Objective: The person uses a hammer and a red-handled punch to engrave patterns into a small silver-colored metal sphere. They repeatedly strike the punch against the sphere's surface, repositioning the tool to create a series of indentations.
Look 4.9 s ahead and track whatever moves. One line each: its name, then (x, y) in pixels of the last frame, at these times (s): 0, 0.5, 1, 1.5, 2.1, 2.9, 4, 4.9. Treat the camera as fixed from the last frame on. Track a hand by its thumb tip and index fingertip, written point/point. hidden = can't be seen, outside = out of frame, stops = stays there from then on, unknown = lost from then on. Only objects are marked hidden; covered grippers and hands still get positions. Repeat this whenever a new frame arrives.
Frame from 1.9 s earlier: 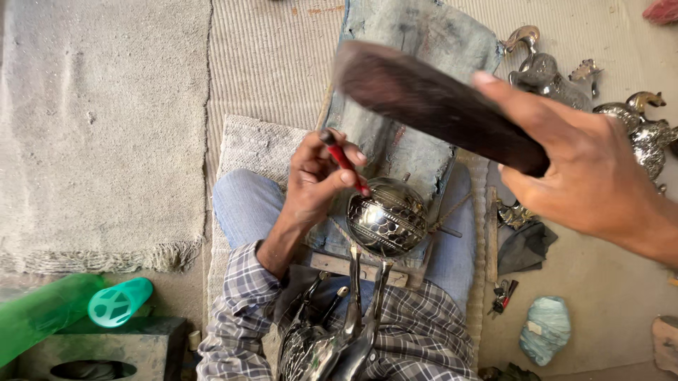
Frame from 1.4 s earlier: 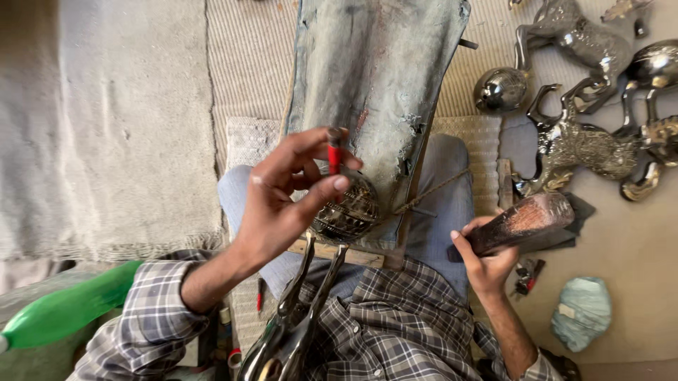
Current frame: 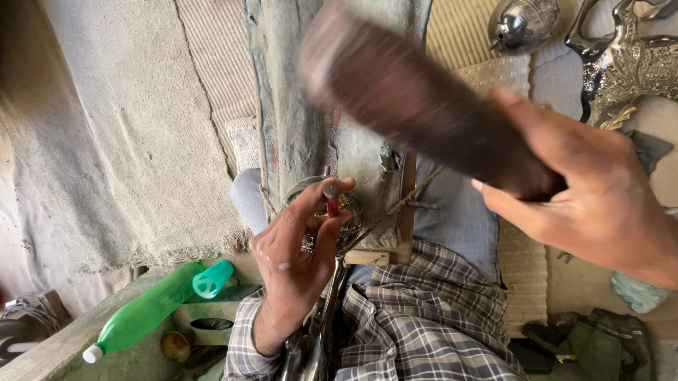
dark wooden mallet bar: (450, 125) (455, 175) (454, 175) (443, 147) (455, 176) (463, 153) (403, 113) (429, 140)
red-handled metal punch: (333, 204) (338, 214) (341, 215) (344, 205) (337, 205) (328, 206) (334, 205) (341, 203)
left hand: (338, 213)/(327, 185) (350, 211)/(339, 193) (347, 213)/(343, 196) (348, 215)/(342, 189) (351, 214)/(353, 202) (341, 215)/(312, 183) (347, 214)/(329, 185) (352, 214)/(335, 185)
right hand: (485, 190)/(479, 123) (498, 179)/(448, 142) (489, 178)/(455, 134) (502, 177)/(441, 131) (503, 175)/(465, 127) (531, 153)/(458, 123) (468, 154)/(393, 99) (503, 156)/(423, 120)

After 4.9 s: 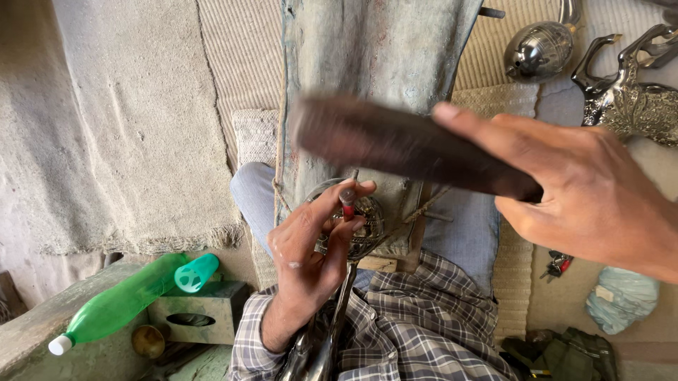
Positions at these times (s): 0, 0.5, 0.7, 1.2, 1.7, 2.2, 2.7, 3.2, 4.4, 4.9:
dark wooden mallet bar: (440, 155) (453, 172) (452, 166) (450, 142) (432, 148) (419, 102) (425, 156) (422, 125) (433, 82) (425, 137)
red-handled metal punch: (349, 207) (352, 212) (354, 209) (335, 200) (338, 201) (341, 199) (344, 202) (345, 201) (336, 192) (341, 189)
left hand: (356, 219)/(346, 188) (361, 214)/(356, 193) (357, 219)/(347, 190) (353, 217)/(330, 174) (352, 216)/(332, 177) (357, 212)/(338, 174) (358, 210)/(341, 185) (357, 215)/(343, 179) (350, 212)/(338, 167) (355, 212)/(341, 164)
right hand: (506, 177)/(440, 134) (509, 169)/(441, 138) (523, 166)/(455, 139) (508, 157)/(457, 108) (494, 160)/(420, 96) (484, 164)/(415, 87) (486, 161)/(416, 101) (486, 154)/(412, 107) (477, 160)/(445, 71) (488, 162)/(423, 89)

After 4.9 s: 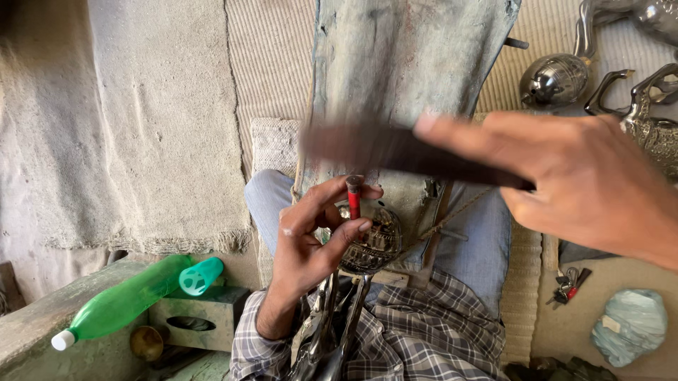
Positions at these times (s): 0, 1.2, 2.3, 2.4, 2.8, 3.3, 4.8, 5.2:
dark wooden mallet bar: (440, 156) (445, 160) (583, 148) (589, 150) (587, 159) (510, 171) outside (536, 112)
red-handled metal punch: (354, 201) (355, 204) (365, 192) (374, 200) (391, 197) (401, 194) (401, 171) (405, 171)
left hand: (366, 224)/(355, 177) (364, 226)/(361, 183) (367, 218)/(373, 167) (375, 223)/(385, 177) (387, 219)/(402, 177) (394, 215)/(411, 177) (400, 195)/(414, 144) (403, 194)/(419, 146)
right hand: (500, 184)/(440, 109) (507, 177)/(456, 115) (523, 206)/(571, 151) (526, 204)/(572, 147) (548, 206)/(564, 184) (541, 204)/(529, 136) (585, 159)/(610, 148) (562, 175)/(560, 70)

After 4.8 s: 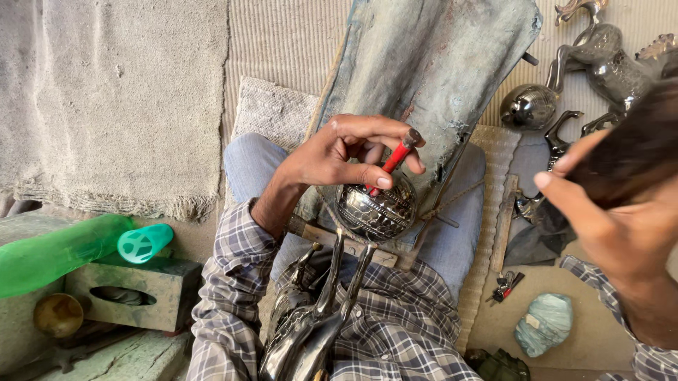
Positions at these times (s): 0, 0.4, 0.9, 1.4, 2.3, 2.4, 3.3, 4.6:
dark wooden mallet bar: (630, 153) (514, 130) (500, 142) (525, 109) (529, 79) (514, 103) (504, 215) (471, 225)
red-handled metal punch: (393, 161) (397, 161) (403, 164) (398, 147) (399, 151) (399, 151) (263, 172) (257, 249)
left hand: (386, 184)/(411, 137) (390, 183)/(416, 139) (395, 182)/(419, 147) (396, 169)/(422, 125) (396, 173)/(427, 136) (396, 171)/(426, 135) (273, 184)/(264, 150) (273, 240)/(285, 239)
right hand: (543, 177)/(565, 170) (523, 188)/(544, 96) (537, 172)/(521, 113) (557, 146)/(563, 75) (547, 151)/(561, 50) (549, 155)/(546, 56) (480, 211)/(528, 178) (284, 371)/(280, 364)

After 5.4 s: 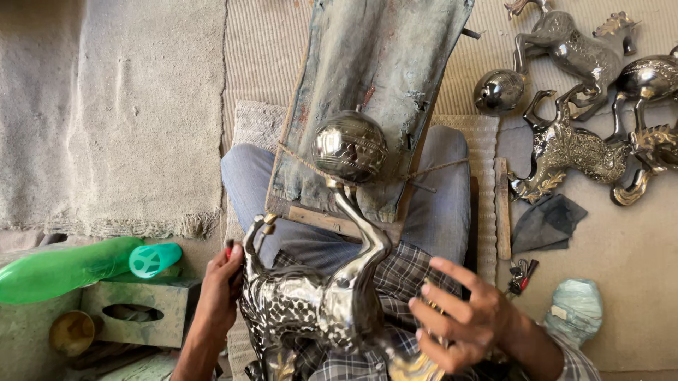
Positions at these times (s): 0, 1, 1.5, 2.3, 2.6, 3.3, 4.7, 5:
dark wooden mallet bar: (472, 222) (472, 222) (472, 222) (468, 245) (493, 232) (456, 166) (446, 118) (450, 105)
red-handled metal punch: (229, 254) (211, 259) (227, 247) (334, 93) (347, 94) (338, 111) (336, 120) hidden
silver horse figurine on an engraved sphere: (355, 249) (370, 228) (381, 215) (400, 194) stops
left hand: (237, 245)/(243, 259) (222, 252)/(232, 246) (238, 240)/(248, 237) (344, 111)/(340, 87) (361, 102)/(372, 75) (342, 117)/(343, 95) (340, 122)/(334, 114) (335, 122)/(332, 119)
right hand: (416, 334)/(424, 330) (414, 295)/(410, 295) (428, 260)/(422, 257) (461, 262)/(473, 218) (493, 237)/(508, 213) (451, 214)/(488, 176) (467, 136)/(450, 109) (463, 134)/(475, 99)

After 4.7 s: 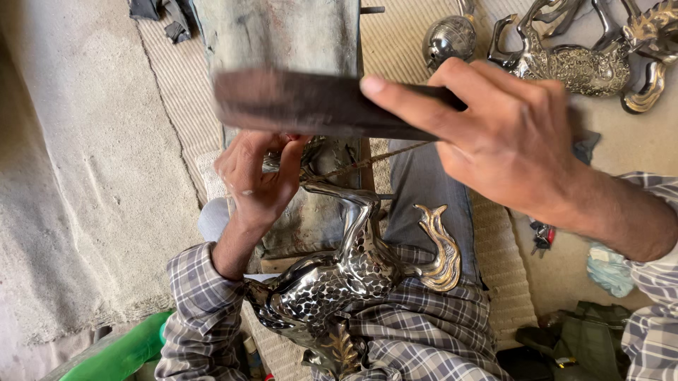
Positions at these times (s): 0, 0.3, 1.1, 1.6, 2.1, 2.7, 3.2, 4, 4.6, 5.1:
dark wooden mallet bar: (381, 109) (370, 104) (316, 118) (402, 113) (368, 90) (425, 106) (389, 99) (414, 87) (412, 79) (353, 51)
red-handled metal punch: (291, 138) hidden hidden hidden (299, 132) hidden hidden hidden hidden (301, 119)
left hand: (297, 137)/(286, 134) (294, 138)/(289, 138) (298, 152)/(272, 131) (301, 147)/(281, 130) (309, 140)/(300, 132) (308, 142)/(297, 131) (299, 141)/(258, 119) (306, 142)/(280, 119) (315, 127)/(295, 111) (320, 129)/(296, 108)
right hand: (426, 107)/(382, 99) (415, 113)/(393, 87) (405, 103)/(367, 94) (425, 84)/(343, 101) (417, 95)/(383, 53) (465, 87)/(386, 86) (427, 71)/(351, 77) (446, 64)/(343, 81) (452, 46)/(346, 52) (449, 61)/(359, 51)

